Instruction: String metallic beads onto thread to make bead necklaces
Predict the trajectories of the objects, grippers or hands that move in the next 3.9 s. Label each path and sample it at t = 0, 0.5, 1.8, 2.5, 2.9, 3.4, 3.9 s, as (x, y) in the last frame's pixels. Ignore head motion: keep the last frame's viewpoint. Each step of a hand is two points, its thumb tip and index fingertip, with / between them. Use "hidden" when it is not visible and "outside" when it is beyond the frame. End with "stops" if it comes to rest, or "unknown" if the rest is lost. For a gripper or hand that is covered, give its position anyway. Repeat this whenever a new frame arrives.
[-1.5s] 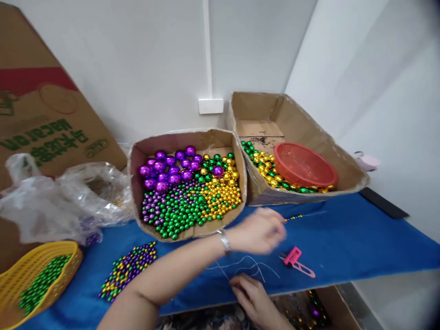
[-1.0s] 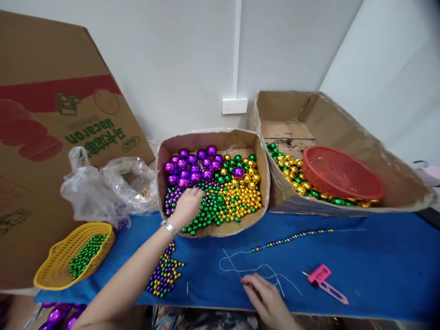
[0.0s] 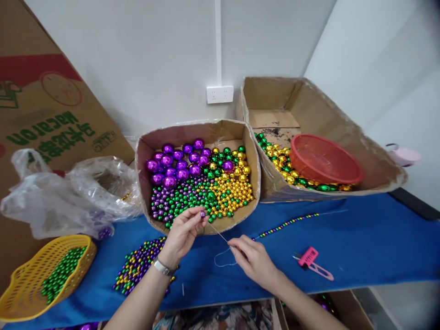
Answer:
long beading needle: (219, 234) (229, 227) (242, 224) (244, 224) (239, 221) (234, 220) (239, 228)
thread strung with small beads: (278, 228) (288, 223) stops
small purple bead: (203, 214) (237, 237) (247, 231) (248, 231) (244, 228) stops
medium green bead: hidden hidden hidden hidden (218, 182) (222, 198) (237, 218)
left hand: (203, 215)/(203, 209) (218, 193)/(220, 189) (222, 195)/(226, 197) (215, 176)/(214, 170) (216, 178)/(218, 175) (221, 195)/(221, 190) (233, 215)/(233, 208)
right hand: (235, 248)/(228, 246) (243, 243)/(240, 246) (253, 238)/(251, 243) (253, 238)/(251, 242) (250, 235)/(247, 238) stops

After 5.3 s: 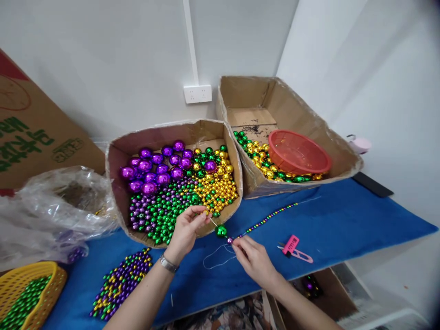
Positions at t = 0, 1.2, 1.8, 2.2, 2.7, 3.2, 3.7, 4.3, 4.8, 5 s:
long beading needle: (218, 226) hidden hidden hidden (226, 228) (217, 225) (214, 232) (215, 244) (216, 245) (219, 250)
thread strung with small beads: (267, 218) (261, 222) (263, 222) (268, 217) (272, 217) (268, 218) (265, 220) (259, 224) stops
small purple bead: (230, 240) hidden hidden hidden (226, 251) (226, 251) (226, 251) hidden hidden hidden
medium green bead: (221, 232) (225, 246) (226, 245) (229, 246) (233, 247) hidden hidden hidden hidden hidden
small gold bead: (209, 215) (223, 238) hidden hidden hidden hidden hidden (225, 266) stops
large purple bead: (210, 167) (210, 167) (210, 167) (210, 167) (212, 166) (196, 198) (199, 214) (200, 230) (202, 233) (206, 241)
left hand: (207, 214)/(205, 209) (219, 246)/(218, 239) (224, 236)/(222, 231) (220, 233)/(226, 230) (221, 169)/(214, 159) (192, 194)/(193, 183) (197, 216)/(195, 200) (200, 233)/(191, 214) (202, 239)/(192, 218) (209, 249)/(198, 224)
right hand: (236, 246)/(233, 251) (229, 257)/(226, 261) (228, 259)/(221, 258) (230, 249)/(225, 239) (233, 236)/(224, 233) (233, 239)/(225, 238) (228, 243)/(220, 243) (227, 253)/(219, 251) (228, 256)/(220, 255) (227, 258)/(219, 256)

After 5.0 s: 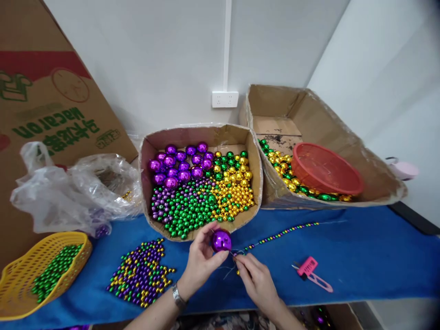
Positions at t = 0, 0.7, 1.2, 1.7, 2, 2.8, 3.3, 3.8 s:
long beading needle: (232, 254) hidden hidden hidden (278, 207) (223, 245) (221, 248) hidden
thread strung with small beads: (277, 236) (289, 234) (304, 228) (283, 238) (302, 228) (283, 234) (283, 234) (279, 236)
small purple bead: hidden (249, 256) (261, 265) (248, 237) stops
medium green bead: hidden (272, 241) (252, 242) (243, 249) (247, 248) stops
small gold bead: (239, 272) (283, 242) (263, 239) (248, 242) (239, 243) stops
large purple bead: (221, 242) (318, 221) (274, 211) (363, 196) (279, 228) (233, 255) (231, 257) (227, 264)
small green bead: hidden hidden (230, 229) (225, 232) (223, 235) (210, 230) (206, 234) (221, 259)
left hand: (225, 250)/(215, 224) (221, 220)/(224, 220) (234, 233)/(236, 230) (241, 258)/(247, 259) (223, 235)/(226, 230) (209, 228)/(213, 225) (206, 230)/(211, 228) (218, 252)/(218, 254)
right hand: (240, 263)/(232, 260) (309, 237)/(306, 235) (276, 234)/(272, 234) (321, 224)/(317, 221) (282, 249)/(278, 255) (249, 270)/(243, 273) (248, 271)/(243, 274) (240, 271)/(237, 269)

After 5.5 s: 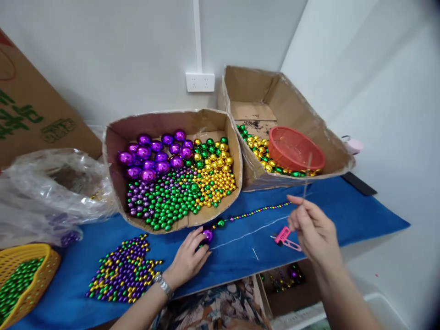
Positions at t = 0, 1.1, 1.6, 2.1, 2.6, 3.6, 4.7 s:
long beading needle: (307, 181) (228, 216) (239, 214) (231, 216) (215, 230) (218, 237) (216, 242)
medium gold bead: hidden hidden hidden (209, 179) (195, 209) (203, 227) (201, 231)
medium green bead: hidden (203, 186) (222, 196) stops
left hand: (205, 252)/(210, 247) (205, 188)/(206, 179) (210, 172)/(211, 165) (208, 178)/(209, 171) (190, 205)/(194, 198) (206, 231)/(202, 217) (204, 236)/(202, 221)
right hand: (298, 209)/(288, 198) (245, 228)/(240, 231) (241, 230)/(239, 234) (241, 236)/(237, 236) (233, 246)/(227, 247) (230, 245)/(225, 246) (229, 250)/(222, 251)

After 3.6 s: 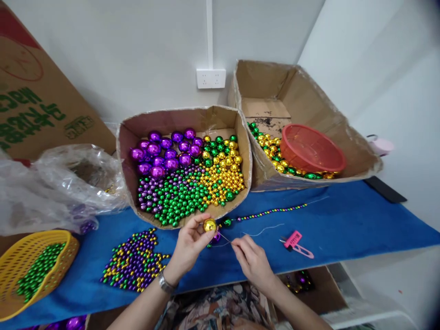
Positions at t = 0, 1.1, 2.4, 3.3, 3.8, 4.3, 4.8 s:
long beading needle: (225, 237) (222, 242) (219, 231) (215, 231) (210, 232) (210, 225) (210, 227)
medium gold bead: (210, 226) (207, 230) (227, 240) (224, 241) (220, 241) (219, 235) (218, 236)
left hand: (213, 231)/(209, 216) (211, 236)/(209, 220) (173, 195)/(174, 190) (154, 200)/(153, 194) (155, 197)/(159, 197) (192, 209)/(194, 204) (196, 212)/(196, 209)

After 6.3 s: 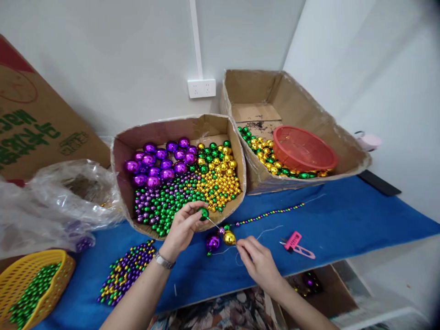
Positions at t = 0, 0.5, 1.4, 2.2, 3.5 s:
small purple bead: (221, 231) (220, 234) (230, 234) (226, 233) hidden
medium green bead: (203, 214) (209, 225) (223, 226) (218, 225) hidden
left hand: (203, 212)/(204, 205) (213, 229)/(210, 217) (211, 204)/(214, 202) (208, 209)/(210, 206) unknown
right hand: (241, 246)/(236, 248) (239, 250)/(234, 247) (244, 250)/(243, 240) (243, 249)/(241, 239) unknown

